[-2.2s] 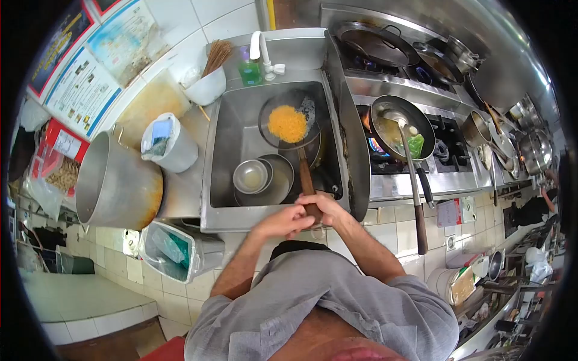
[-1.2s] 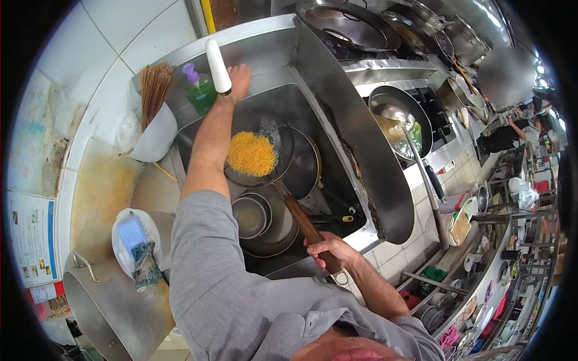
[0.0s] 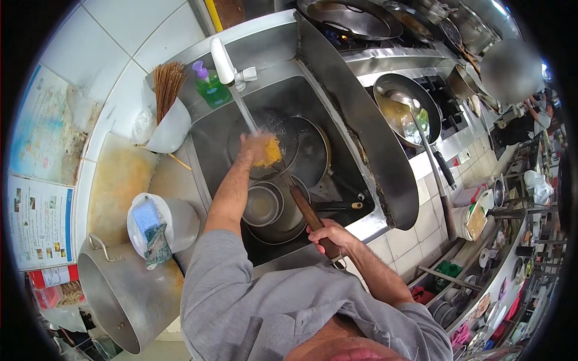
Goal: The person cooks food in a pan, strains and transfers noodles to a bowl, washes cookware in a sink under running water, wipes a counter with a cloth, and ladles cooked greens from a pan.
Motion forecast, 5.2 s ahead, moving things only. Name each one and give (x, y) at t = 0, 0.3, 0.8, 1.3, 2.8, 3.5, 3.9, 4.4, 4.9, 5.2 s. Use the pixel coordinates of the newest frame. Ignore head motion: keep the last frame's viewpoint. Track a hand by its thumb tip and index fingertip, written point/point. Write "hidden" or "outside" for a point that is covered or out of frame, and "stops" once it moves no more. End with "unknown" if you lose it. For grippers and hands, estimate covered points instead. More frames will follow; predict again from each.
wire mesh strainer with wooden handle: (282, 168) (284, 156) (335, 204) (344, 214) (321, 275) (308, 274) (316, 263) (320, 268) (322, 268) (328, 272)
clump of yellow noodles: (268, 150) (270, 138) (312, 180) (325, 187) (307, 263) (287, 260) (300, 251) (303, 254) (304, 254) (313, 259)
left hand: (265, 155)/(270, 135) (264, 146)/(264, 142) (248, 85)/(254, 74) (255, 74)/(256, 72) (281, 323)/(280, 316) outside outside unknown
right hand: (312, 237)/(311, 232) (310, 223)/(309, 219) (369, 282)/(365, 276) (363, 293)/(358, 288) (356, 306)/(356, 307) (347, 306)/(341, 304) (344, 307)/(341, 303) stops

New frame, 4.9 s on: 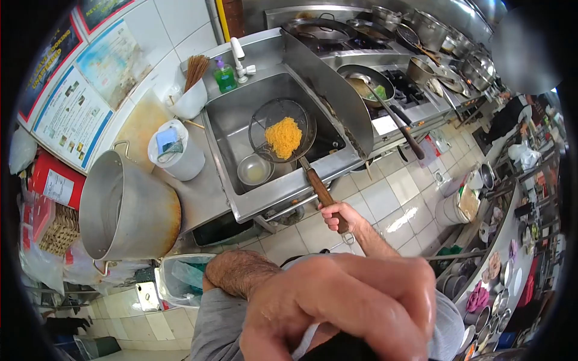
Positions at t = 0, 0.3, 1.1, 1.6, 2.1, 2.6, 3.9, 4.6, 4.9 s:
wire mesh strainer with wooden handle: (299, 153) (304, 154) (313, 119) (321, 157) (422, 204) (514, 240) (534, 282) (529, 284) (527, 286)
clump of yellow noodles: (284, 137) (290, 138) (291, 101) (305, 133) (415, 185) (519, 223) (532, 270) (515, 280) (512, 282)
left hand: outside (295, 234)/(305, 215) (252, 244)/(253, 243) (280, 244)/(280, 243) (332, 251)/(330, 253) (361, 244)/(356, 244) (507, 242)/(506, 242) (517, 277)/(518, 277) (515, 280)/(516, 280)
right hand: (324, 210)/(322, 207) (326, 203)/(323, 202) (329, 205)/(331, 199) (336, 218)/(333, 215) (415, 258)/(414, 258) (496, 286)/(491, 282) (518, 283)/(518, 284) (517, 268)/(516, 274) (517, 267)/(515, 273)

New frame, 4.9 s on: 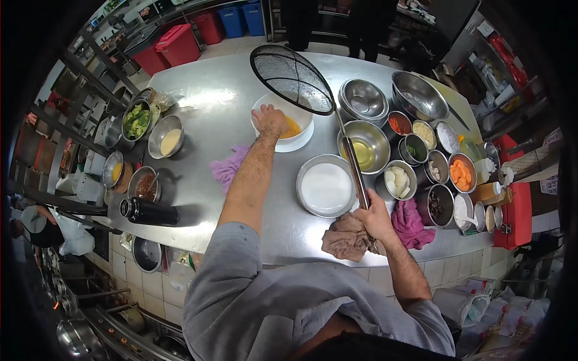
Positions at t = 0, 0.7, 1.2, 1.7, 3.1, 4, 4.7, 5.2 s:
wire mesh strainer with wooden handle: (329, 106) (329, 105) (324, 112) (333, 138) (417, 233) (280, 283) (231, 293) (234, 283)
light purple cloth: (230, 166) (230, 166) (246, 171) stops
metal tongs: hidden hidden hidden hidden hidden (439, 115) (305, 124) (302, 114)
left hand: (285, 126)/(276, 118) (280, 116)/(273, 106) (261, 166)/(251, 159) (343, 210)/(340, 204) (421, 261)/(414, 258) (334, 335)/(322, 326) (310, 341)/(295, 333) (310, 333)/(296, 325)
right hand: (357, 212)/(357, 199) (350, 217)/(350, 202) (344, 225)/(343, 211) (337, 247)/(327, 242) (542, 132)/(544, 130) (431, 169)/(427, 143) (322, 127)/(330, 124) (320, 118)/(322, 116)

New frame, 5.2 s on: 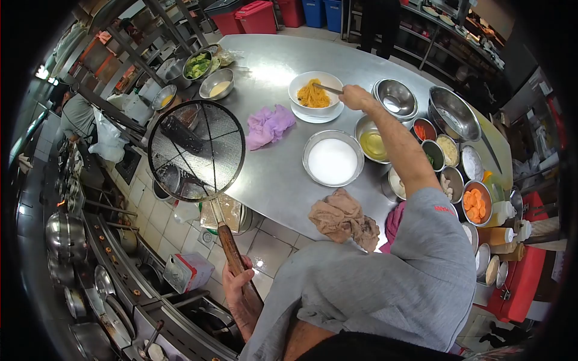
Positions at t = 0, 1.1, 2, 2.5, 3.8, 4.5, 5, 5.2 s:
wire mesh strainer with wooden handle: (211, 191) (212, 183) (216, 183) (218, 182) (213, 194) (218, 197) (230, 199) (264, 222)
metal tongs: (329, 89) (328, 91) (309, 94) (324, 89) (327, 89) (342, 109) (559, 193) hidden
left hand: (251, 272)/(244, 260) (247, 261)/(242, 250) (250, 260)/(244, 249) (250, 258)/(246, 248) (245, 268)/(243, 257) (243, 264)/(242, 254) (260, 257)/(260, 252) (300, 267)/(298, 264)
right hand: (343, 97)/(347, 97) (341, 97)/(347, 95) (322, 93)/(323, 90) (343, 92)/(342, 89) (343, 93)/(343, 89) (351, 123)/(358, 121) (555, 199)/(558, 196) unknown

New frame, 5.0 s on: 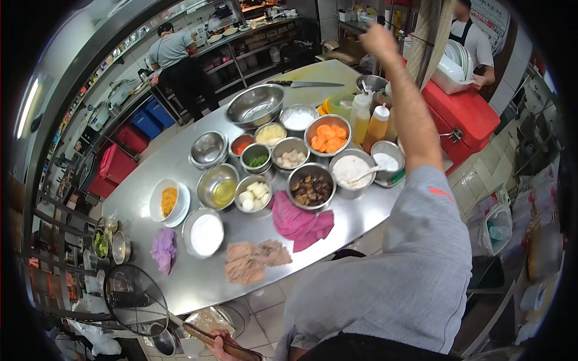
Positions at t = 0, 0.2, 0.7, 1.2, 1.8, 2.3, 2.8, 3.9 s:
wire mesh strainer with wooden handle: (163, 313) (184, 311) (236, 323) outside outside hidden hidden hidden
metal tongs: (363, 27) (406, 33) hidden hidden hidden hidden hidden hidden
left hand: (214, 333)/(213, 330) (239, 319)/(239, 318) (308, 314)/(301, 314) (332, 342)/(324, 343) outside outside (425, 328)/(425, 323) (398, 347)/(395, 344)
right hand: (364, 36)/(367, 30) (413, 26)/(416, 24) (377, 14)/(376, 12) (305, 11)/(295, 6) outside outside unknown

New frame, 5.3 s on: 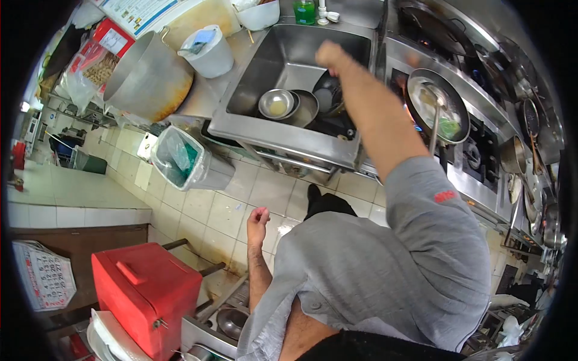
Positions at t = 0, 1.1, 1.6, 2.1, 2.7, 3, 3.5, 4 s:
black frying pan with yellow outside: (329, 93) (337, 81) (312, 88) stops
dark frying pan with gold-tipped handle: (298, 108) (289, 108) (282, 98) (298, 83) (300, 77) stops
small steel bowl: (276, 104) (277, 105) (280, 83) (294, 59) stops
medium steel bowl: (283, 105) (282, 96) (277, 87) (302, 73) (311, 74) stops
left hand: (267, 212)/(266, 211) (320, 130)/(328, 127) (301, 122)/(316, 122) (295, 110)/(299, 112) (256, 84)/(260, 78) (242, 81)/(245, 76) (203, 43)/(193, 25) (211, 43)/(207, 32)
right hand: (321, 62)/(324, 63) (345, 105)/(347, 103) (341, 109)/(339, 106) (327, 115)/(334, 108) (334, 10)/(341, 17) (330, 14)/(335, 16) (330, 17)/(340, 18) (283, 62)/(286, 63)

